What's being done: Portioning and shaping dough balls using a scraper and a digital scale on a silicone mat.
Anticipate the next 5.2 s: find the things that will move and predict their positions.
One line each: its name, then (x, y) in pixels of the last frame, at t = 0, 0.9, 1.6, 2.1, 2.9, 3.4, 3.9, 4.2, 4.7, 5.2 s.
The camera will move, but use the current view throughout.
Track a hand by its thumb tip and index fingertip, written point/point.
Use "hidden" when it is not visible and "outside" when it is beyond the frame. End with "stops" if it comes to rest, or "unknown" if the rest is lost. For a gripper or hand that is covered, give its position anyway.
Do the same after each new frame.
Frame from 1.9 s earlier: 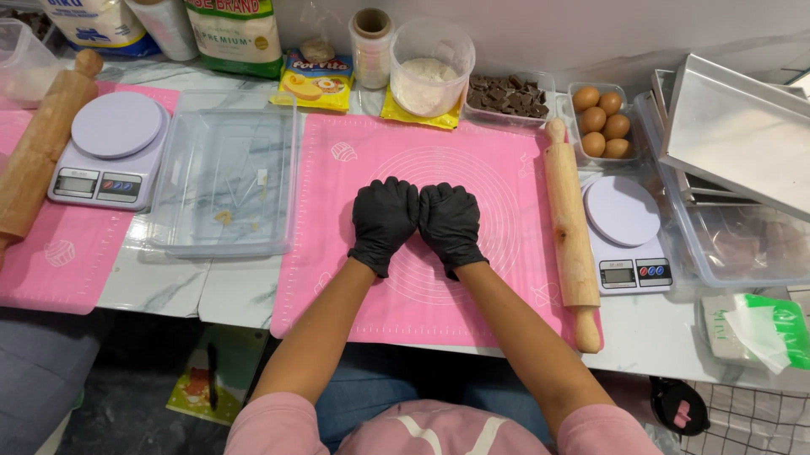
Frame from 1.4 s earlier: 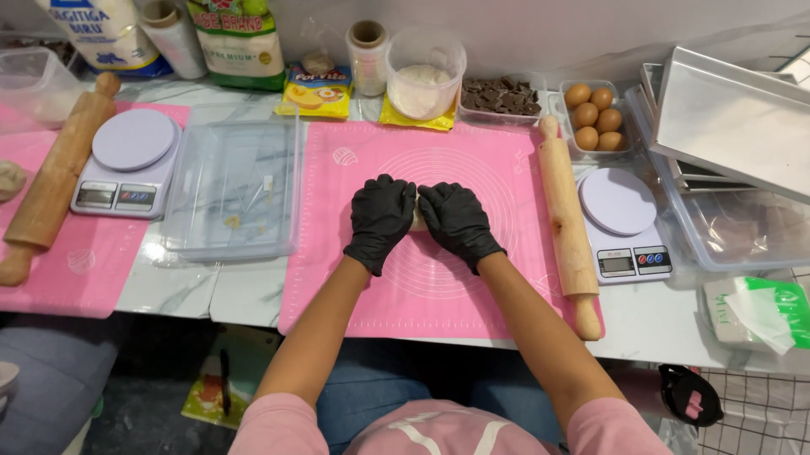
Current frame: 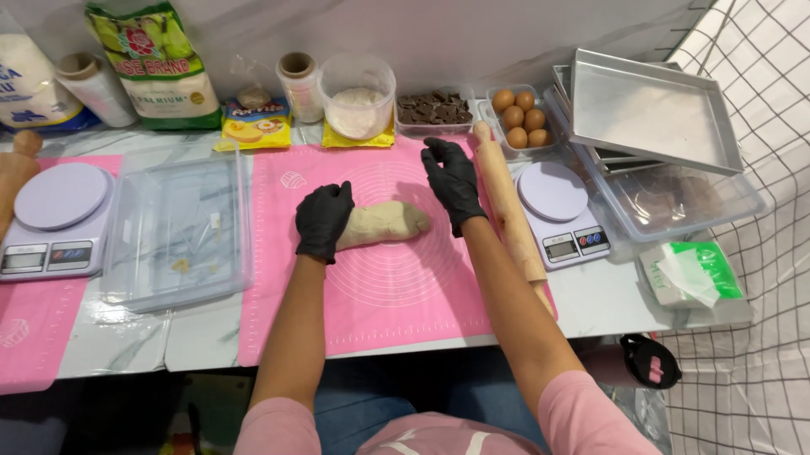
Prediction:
pink plastic dough scraper: hidden (419, 63) (433, 137) (406, 181) (385, 188) stops
left hand: (349, 183)/(346, 206) (346, 180)/(343, 202) (350, 184)/(345, 197) (395, 209)/(408, 156) (389, 192)/(394, 183) stops
right hand: (424, 153)/(429, 139) (432, 70)/(433, 78) (439, 159)/(449, 154) (422, 189)/(417, 179) (503, 257)/(527, 221) (509, 240)/(538, 207) (515, 245)/(539, 218) (579, 262)/(621, 234) (564, 258)/(616, 227) (572, 254)/(609, 226)

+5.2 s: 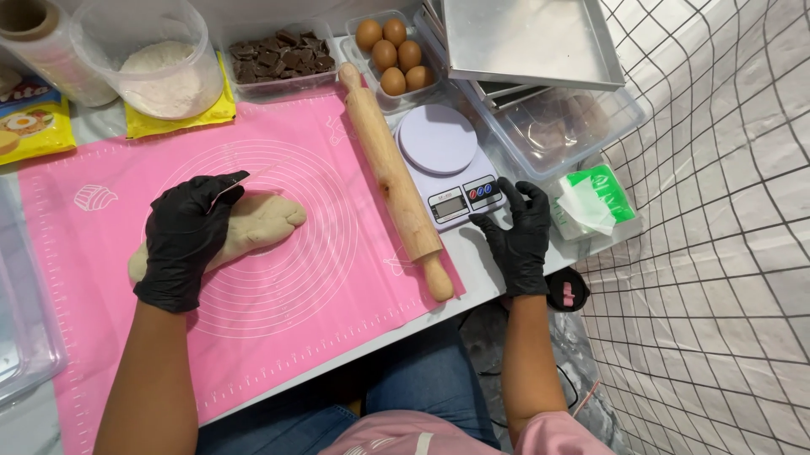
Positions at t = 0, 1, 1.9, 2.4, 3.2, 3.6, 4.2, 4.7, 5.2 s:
large dough log: (238, 230) (238, 230) (238, 230) (238, 230) (238, 230) (206, 239) (212, 234) stops
pink plastic dough scraper: (229, 191) (235, 189) (232, 189) (227, 179) (221, 156) (285, 163) (276, 191) (279, 192) (260, 186)
left hand: (234, 192)/(238, 183) (231, 193)/(247, 174) (240, 191)/(244, 182) (234, 183)/(237, 171) (233, 173)/(213, 164) (270, 224)/(251, 174) (279, 243)/(253, 190) (279, 242)/(249, 189) (272, 224)/(234, 178)
right hand: (472, 216)/(504, 179) (468, 221)/(482, 188) (523, 199)/(522, 191) (531, 198)/(526, 193) (225, 173)/(240, 148) (285, 156)/(305, 138) (278, 190)/(291, 161) (283, 199)/(298, 163) (260, 198)/(269, 155)

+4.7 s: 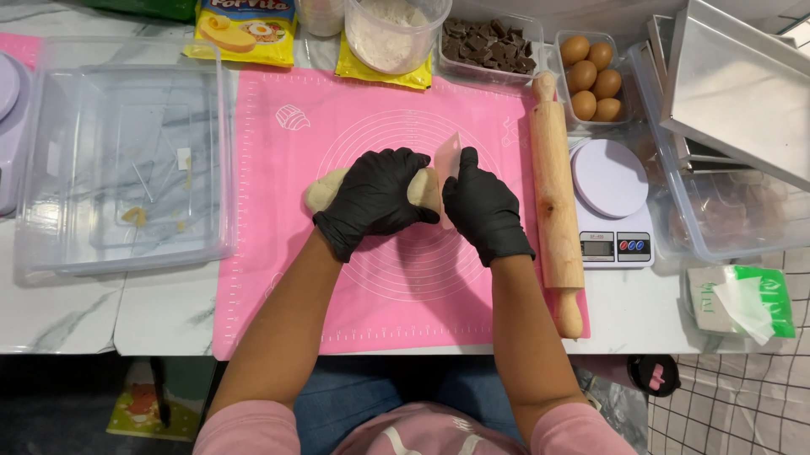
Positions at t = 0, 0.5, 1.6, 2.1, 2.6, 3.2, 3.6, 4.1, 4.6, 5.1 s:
pink plastic dough scraper: (447, 177) (432, 165) (445, 173) (456, 170) (489, 166) (497, 169) stops
wedge-shaped dough piece: hidden hidden hidden hidden (454, 193) (449, 192) (448, 195) (658, 169) (631, 173) (620, 175)
left hand: (435, 224)/(426, 165) (437, 206)/(420, 151) (437, 228)/(423, 168) (439, 226)/(425, 167) (440, 225)/(428, 170) (439, 227)/(430, 170) (437, 229)/(429, 170) (444, 231)/(431, 170) (446, 226)/(433, 167) (441, 224)/(435, 163)
right hand: (449, 185)/(472, 156) (431, 176)/(448, 139) (443, 180)/(466, 148) (452, 173)/(477, 144) (486, 160)/(511, 119) (442, 207)/(450, 182) (440, 214)/(451, 184) (643, 178)/(666, 138) (635, 168)/(642, 146) (663, 160)/(666, 149)

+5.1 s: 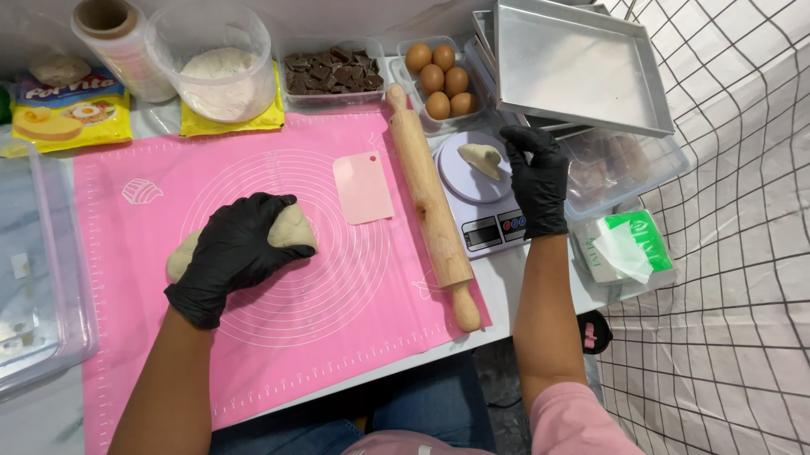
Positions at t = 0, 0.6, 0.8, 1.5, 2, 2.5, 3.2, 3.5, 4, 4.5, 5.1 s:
pink plastic dough scraper: (362, 187) (362, 187) (362, 187) (356, 186) (317, 224) (300, 245) (287, 250) (305, 254) (298, 264) (304, 264) (325, 264)
left hand: (310, 256)/(291, 198) (312, 257)/(292, 200) (305, 250)/(288, 223) (285, 229)/(282, 187) (289, 224)/(289, 209) (289, 223)/(290, 207) (290, 226)/(288, 210) (283, 221)/(285, 210) stops
right hand: (505, 140)/(503, 129) (585, 128)/(589, 124) (629, 156)/(631, 144) (339, 205)/(378, 127) (333, 203)/(320, 213) (321, 220)/(301, 233) (278, 239)/(282, 238) (320, 244)/(313, 247) (317, 247)/(305, 255) (324, 238)/(304, 247) (351, 236)/(328, 242)

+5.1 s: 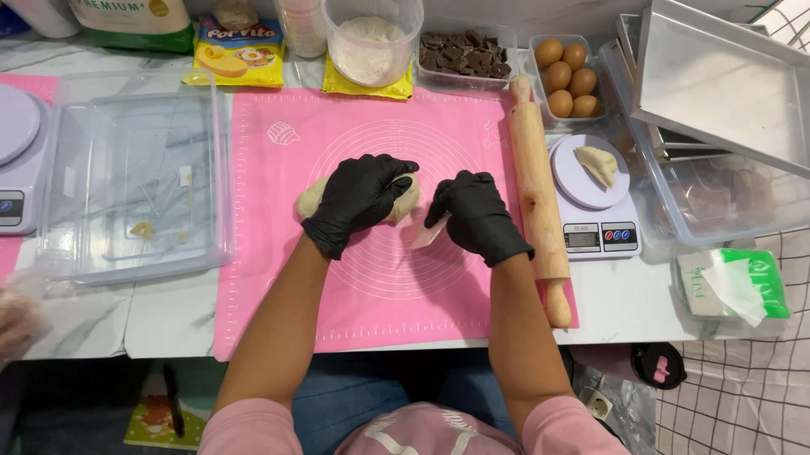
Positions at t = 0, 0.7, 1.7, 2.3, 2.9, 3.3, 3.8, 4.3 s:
pink plastic dough scraper: (432, 230) (468, 141) hidden (472, 165) stops
small dough piece: hidden (430, 164) (460, 143) (601, 171) (595, 174) (595, 174) (595, 173) (592, 168)
left hand: (410, 182)/(409, 173) (421, 181)/(412, 144) (416, 180)/(413, 160) (415, 180)/(414, 167) (408, 180)/(417, 165) (407, 179)/(416, 165) (416, 179)/(412, 166) (416, 172)/(425, 146)
right hand: (458, 210)/(437, 211) (481, 147)/(502, 118) (445, 156)/(460, 125) (587, 179)/(602, 161) (775, 229)/(756, 215) (765, 295)/(733, 281) (596, 187)/(604, 166) (574, 181)/(590, 156)

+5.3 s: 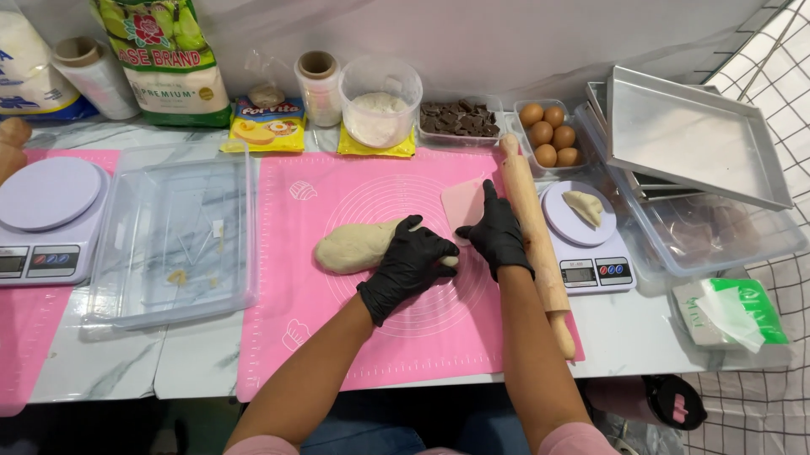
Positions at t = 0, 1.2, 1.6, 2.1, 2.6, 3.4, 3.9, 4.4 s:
pink plastic dough scraper: (464, 205) (451, 238) (441, 233) (446, 243) (455, 222) (467, 233) stops
small dough piece: (449, 260) (436, 261) (435, 257) (422, 231) (422, 219) (590, 235) (584, 221) (582, 227)
left hand: (458, 276)/(454, 255) (447, 275)/(435, 258) (439, 271)/(437, 254) (425, 243)/(424, 223) (434, 230)/(426, 209) (444, 235)/(443, 195) (436, 233)/(437, 203) (438, 237)/(442, 207)
right hand: (457, 230)/(489, 182) (453, 254)/(474, 212) (438, 258)/(456, 222) (451, 256)/(468, 223) (458, 229)/(475, 200) (579, 238)/(601, 225) (580, 220)/(592, 218) (702, 226)/(704, 230)

